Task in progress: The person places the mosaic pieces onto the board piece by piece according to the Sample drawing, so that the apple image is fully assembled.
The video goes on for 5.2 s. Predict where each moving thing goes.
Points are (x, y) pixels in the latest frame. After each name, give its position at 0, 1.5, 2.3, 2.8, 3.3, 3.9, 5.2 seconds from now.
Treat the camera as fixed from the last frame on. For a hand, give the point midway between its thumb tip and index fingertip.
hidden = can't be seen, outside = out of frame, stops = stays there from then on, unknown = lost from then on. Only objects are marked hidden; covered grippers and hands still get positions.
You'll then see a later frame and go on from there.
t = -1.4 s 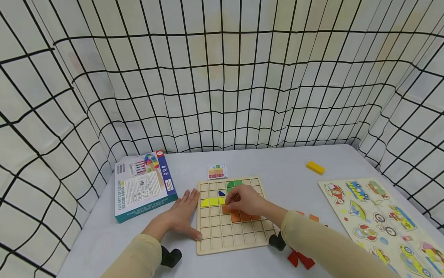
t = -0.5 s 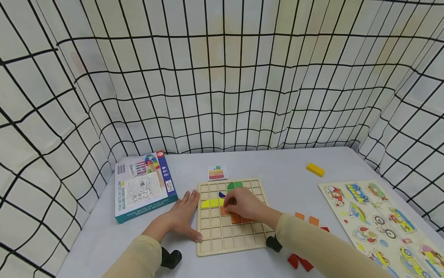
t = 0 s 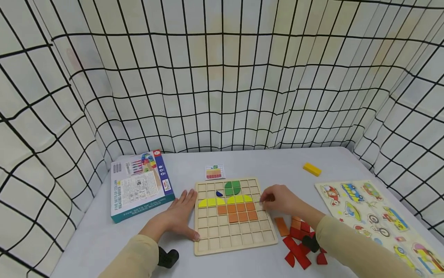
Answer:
orange square tile: hidden (308, 211) (240, 206) (224, 219) stops
right hand: (253, 204) (296, 212) (229, 204) (216, 215) (216, 219) (227, 213) (285, 213)

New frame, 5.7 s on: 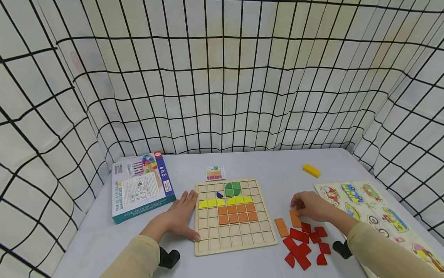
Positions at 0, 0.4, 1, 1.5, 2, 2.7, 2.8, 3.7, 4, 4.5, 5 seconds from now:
orange square tile: (294, 213) (280, 203) (223, 210) (214, 211) stops
orange square tile: (296, 222) (296, 222) hidden hidden hidden hidden hidden (296, 223) (293, 218) (269, 205) (222, 216)
right hand: (284, 212) (270, 203) (215, 207) (205, 208) (205, 209) (205, 209) (210, 207) (283, 221) (282, 218) (260, 205) (214, 212)

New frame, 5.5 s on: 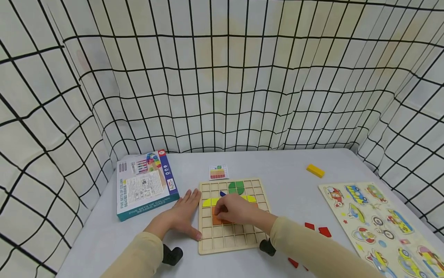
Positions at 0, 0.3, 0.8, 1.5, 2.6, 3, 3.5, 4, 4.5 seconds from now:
orange square tile: (284, 223) (284, 223) (284, 223) (284, 223) (285, 222) (257, 212) (214, 210) (206, 212) (206, 212)
right hand: (208, 216) (208, 218) (209, 223) (247, 209) (273, 220) (249, 209) (205, 206) (199, 208) (198, 210)

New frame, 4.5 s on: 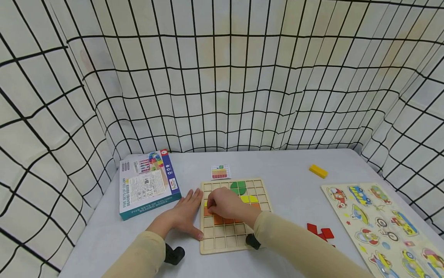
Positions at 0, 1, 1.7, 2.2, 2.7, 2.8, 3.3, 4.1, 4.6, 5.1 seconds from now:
orange square tile: (289, 233) (289, 233) (289, 233) (280, 218) (233, 215) (224, 216) (209, 221) stops
right hand: (200, 209) (256, 209) (278, 232) (270, 216) (222, 215) (214, 215) (201, 217) (201, 219) (226, 215) (273, 217)

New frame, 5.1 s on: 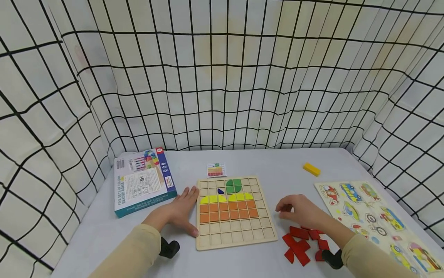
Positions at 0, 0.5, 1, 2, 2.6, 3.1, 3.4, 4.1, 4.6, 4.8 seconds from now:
red square tile: (305, 227) (305, 227) (305, 222) (213, 222) (204, 229) stops
right hand: (268, 213) (292, 222) (292, 222) (204, 219) (195, 225) (196, 226) (196, 227) (228, 211) (282, 215) (298, 221)

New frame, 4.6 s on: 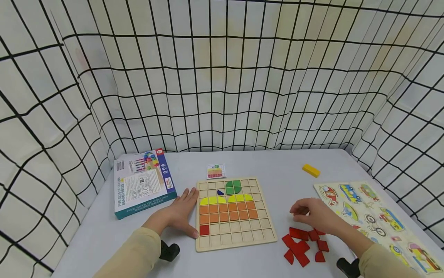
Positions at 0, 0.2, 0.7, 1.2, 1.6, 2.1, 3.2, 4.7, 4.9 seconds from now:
red square tile: (320, 232) (320, 232) (321, 230) (322, 230) (312, 218) (256, 216) (215, 230) stops
right hand: (281, 216) (297, 221) (309, 228) (310, 229) (300, 217) (248, 213) (206, 225) (290, 226) (299, 230)

